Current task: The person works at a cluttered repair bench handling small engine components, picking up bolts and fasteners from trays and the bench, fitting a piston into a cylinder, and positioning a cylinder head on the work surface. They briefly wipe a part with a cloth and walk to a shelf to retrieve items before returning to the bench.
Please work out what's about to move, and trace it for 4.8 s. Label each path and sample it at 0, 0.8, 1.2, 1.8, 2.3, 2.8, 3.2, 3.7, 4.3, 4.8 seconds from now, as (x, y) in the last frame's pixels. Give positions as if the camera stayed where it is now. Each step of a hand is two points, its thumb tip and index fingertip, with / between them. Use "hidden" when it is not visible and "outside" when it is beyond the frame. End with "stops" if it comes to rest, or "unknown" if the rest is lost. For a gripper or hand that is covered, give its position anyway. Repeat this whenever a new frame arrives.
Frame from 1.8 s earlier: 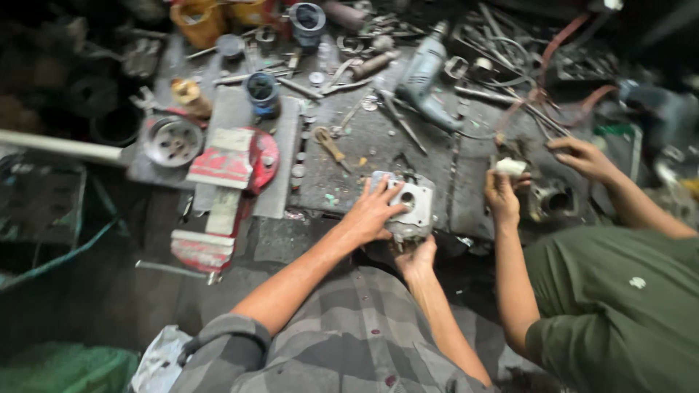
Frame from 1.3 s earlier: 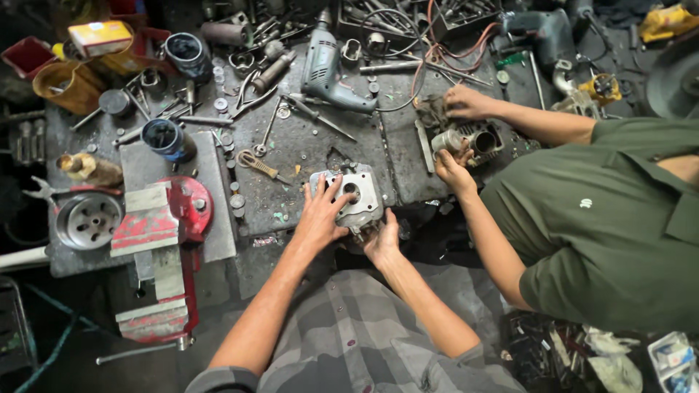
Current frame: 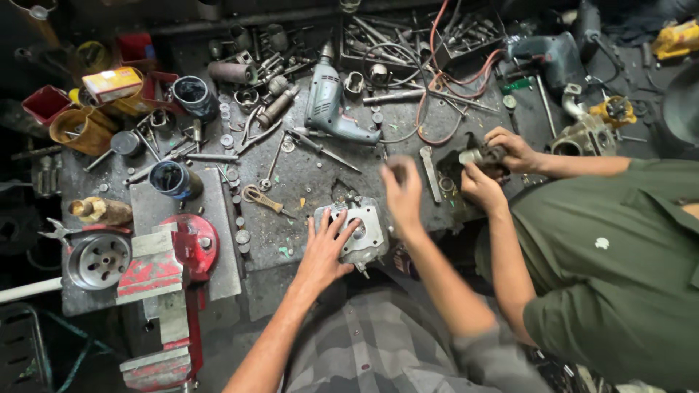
silver cylinder head: (354, 233) (350, 231) (350, 232) (352, 232) (351, 236) (353, 235) (354, 241) (354, 239) (343, 247) (341, 260)
small dark metal tool: hidden hidden hidden hidden (378, 18) (485, 109) (390, 268) hidden hidden hidden
left hand: (351, 269)/(358, 221) (351, 272)/(353, 222) (349, 272)/(353, 223) (349, 272)/(354, 223) (350, 273)/(343, 212) (351, 275)/(348, 219) (358, 234)/(352, 201) (365, 243)/(358, 194) (356, 251)/(349, 201) (354, 261)/(369, 214)
right hand: (382, 167)/(385, 164) (350, 60)/(364, 35) (356, 55)/(373, 44) (354, 51)/(371, 43) (362, 12)/(368, 6) (505, 110)/(474, 119) (377, 271)/(376, 269) (357, 252)/(351, 238) (343, 271)/(348, 251) (343, 273)/(341, 258)

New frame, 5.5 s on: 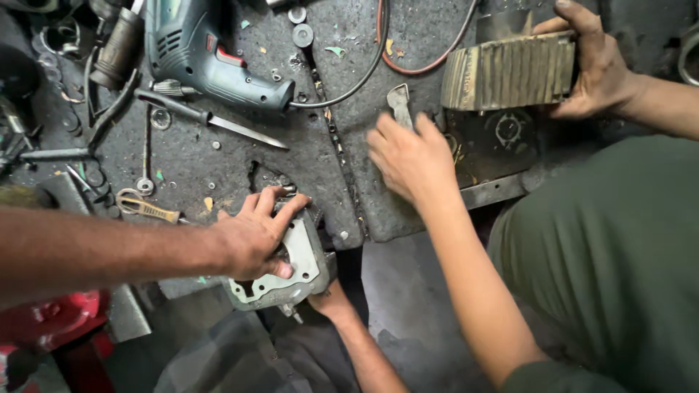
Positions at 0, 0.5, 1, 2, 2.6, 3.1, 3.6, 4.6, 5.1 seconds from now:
silver cylinder head: (282, 262) (284, 265) (283, 264) (285, 247) (279, 248) (268, 264) (272, 263) (246, 283) (300, 234)
left hand: (285, 279)/(307, 201) (281, 287)/(308, 203) (282, 286)/(307, 201) (305, 248)/(320, 177) (249, 263)/(226, 228) (284, 315)/(214, 252) (279, 311)/(221, 234) (242, 348)/(185, 272) (284, 303)/(236, 224)
right hand: (294, 276)/(293, 256) (286, 286)/(288, 260) (280, 285)/(284, 269) (354, 251)/(349, 243) (337, 224)/(342, 201) (213, 86)/(206, 11) (308, 162)/(318, 150) (309, 278)/(310, 250) (358, 230)/(364, 204)

